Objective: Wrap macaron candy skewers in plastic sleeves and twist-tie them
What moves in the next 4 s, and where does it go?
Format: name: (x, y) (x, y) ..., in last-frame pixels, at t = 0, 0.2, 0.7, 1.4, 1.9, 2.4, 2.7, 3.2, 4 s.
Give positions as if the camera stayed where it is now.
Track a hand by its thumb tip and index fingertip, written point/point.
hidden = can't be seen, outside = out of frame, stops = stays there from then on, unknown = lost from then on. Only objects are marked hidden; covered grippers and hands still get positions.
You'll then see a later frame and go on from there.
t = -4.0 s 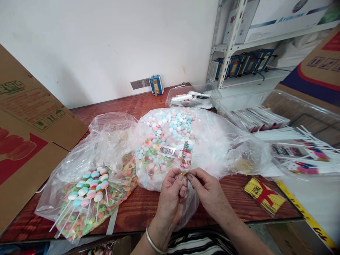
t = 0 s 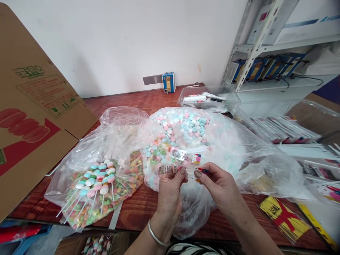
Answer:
printed clear plastic sleeve: (180, 171) (182, 174) (180, 175) (167, 176) (168, 179) (167, 177) (167, 179) stops
left hand: (186, 168)/(184, 171) (180, 168)/(178, 172) (174, 168)/(171, 175) (164, 168)/(163, 171) (171, 170)/(171, 171) (169, 170)/(168, 169) (171, 172)/(169, 176) (172, 173)/(170, 175) (169, 177)/(168, 177)
right hand: (195, 172)/(196, 175) (195, 171)/(198, 182) (191, 172)/(193, 179) (179, 192)/(181, 180) (176, 188)/(177, 185) (182, 185)/(178, 187) (184, 180)/(180, 182) (184, 177)/(179, 178) (181, 184)/(178, 186)

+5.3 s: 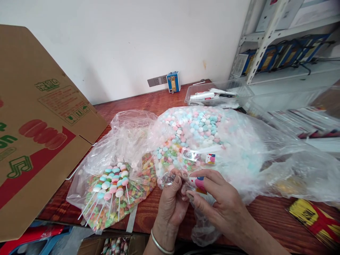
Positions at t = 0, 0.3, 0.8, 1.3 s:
printed clear plastic sleeve: (183, 182) (178, 183) (164, 191) (59, 254)
left hand: (179, 176)/(178, 175) (173, 176)/(173, 177) (151, 183)/(153, 187) outside
right hand: (193, 190)/(191, 189) (190, 195)/(184, 185) (194, 204)/(183, 189) (126, 195)/(128, 200)

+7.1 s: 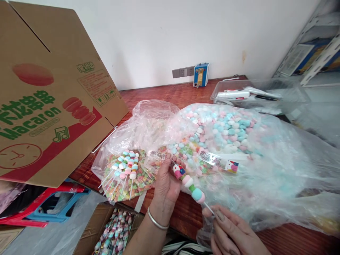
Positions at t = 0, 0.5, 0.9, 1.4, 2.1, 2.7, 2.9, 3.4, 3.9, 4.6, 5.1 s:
printed clear plastic sleeve: (166, 161) (172, 160) (174, 159) (173, 158) (178, 161) (188, 161) (192, 161) (194, 162) (197, 169) (209, 166) (214, 166)
macaron candy skewer: hidden (194, 184) (193, 182) (196, 179) (198, 180) (197, 177) (201, 174) (203, 173) (200, 174) (210, 168) (215, 168)
left hand: (170, 154)/(172, 158) (178, 155)/(179, 156) (178, 156)/(182, 159) (180, 156)/(182, 156) (183, 154)/(186, 154) (195, 157)/(198, 159) (201, 162)/(206, 163) (203, 164)/(209, 167) (208, 163)/(208, 171) (227, 179)/(228, 178) (228, 186)/(232, 189)

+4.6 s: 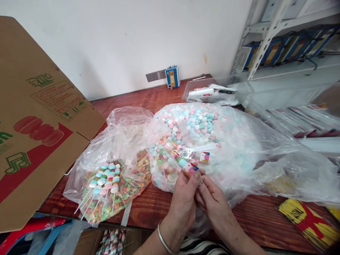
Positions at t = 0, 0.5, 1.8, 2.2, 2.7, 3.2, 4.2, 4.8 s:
printed clear plastic sleeve: (182, 161) (186, 160) (177, 171) (211, 186) (214, 151) (214, 157) (270, 158) (270, 158)
macaron candy skewer: (183, 163) (186, 162) (179, 176) (208, 190) (212, 153) (212, 160) (268, 162) (268, 162)
gold and red twist tie packet: (307, 222) (307, 222) (307, 222) (307, 222) (319, 225) (285, 206) (284, 206) (326, 223)
bunch of gold twist ties: hidden hidden hidden hidden (278, 178) (295, 185) (293, 190) (294, 190)
left hand: (195, 170)/(198, 168) (197, 176)/(201, 177) (191, 192)/(194, 190) (223, 210)/(222, 210) (222, 166)/(218, 167) (220, 175)/(219, 178) (277, 178)/(272, 177) (278, 176)/(273, 178)
right hand: (196, 180)/(190, 183) (199, 182)/(193, 186) (187, 190)/(189, 192) (247, 211)/(247, 225) (274, 186)/(267, 184) (294, 195)/(288, 192) (304, 205)/(294, 201) (299, 207)/(292, 204)

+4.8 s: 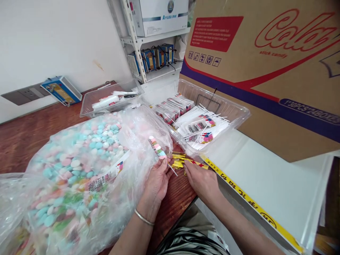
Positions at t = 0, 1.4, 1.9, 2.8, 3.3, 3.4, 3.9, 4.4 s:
printed clear plastic sleeve: (158, 149) (158, 148) (157, 149) (159, 151) (118, 166) stops
macaron candy skewer: (160, 152) (160, 151) (160, 152) (161, 155) (113, 171) stops
gold and red twist tie packet: (201, 166) (208, 169) (230, 161) stops
bunch of gold twist ties: (180, 161) (180, 160) (176, 161) (182, 161) (183, 163) (183, 163) (184, 167) (185, 166)
left hand: (168, 158)/(169, 160) (167, 159)/(167, 160) (168, 159)/(168, 158) (170, 161)/(171, 165) (157, 187)/(153, 176) (180, 181)/(183, 181) (187, 165)/(186, 164) (184, 167)/(186, 167)
right hand: (188, 167)/(188, 166) (217, 164)/(217, 168) (182, 163)/(182, 161) (190, 166)/(191, 167) (188, 167)/(190, 169) (189, 167)/(191, 170) (191, 168)/(191, 168) (191, 166)/(188, 170)

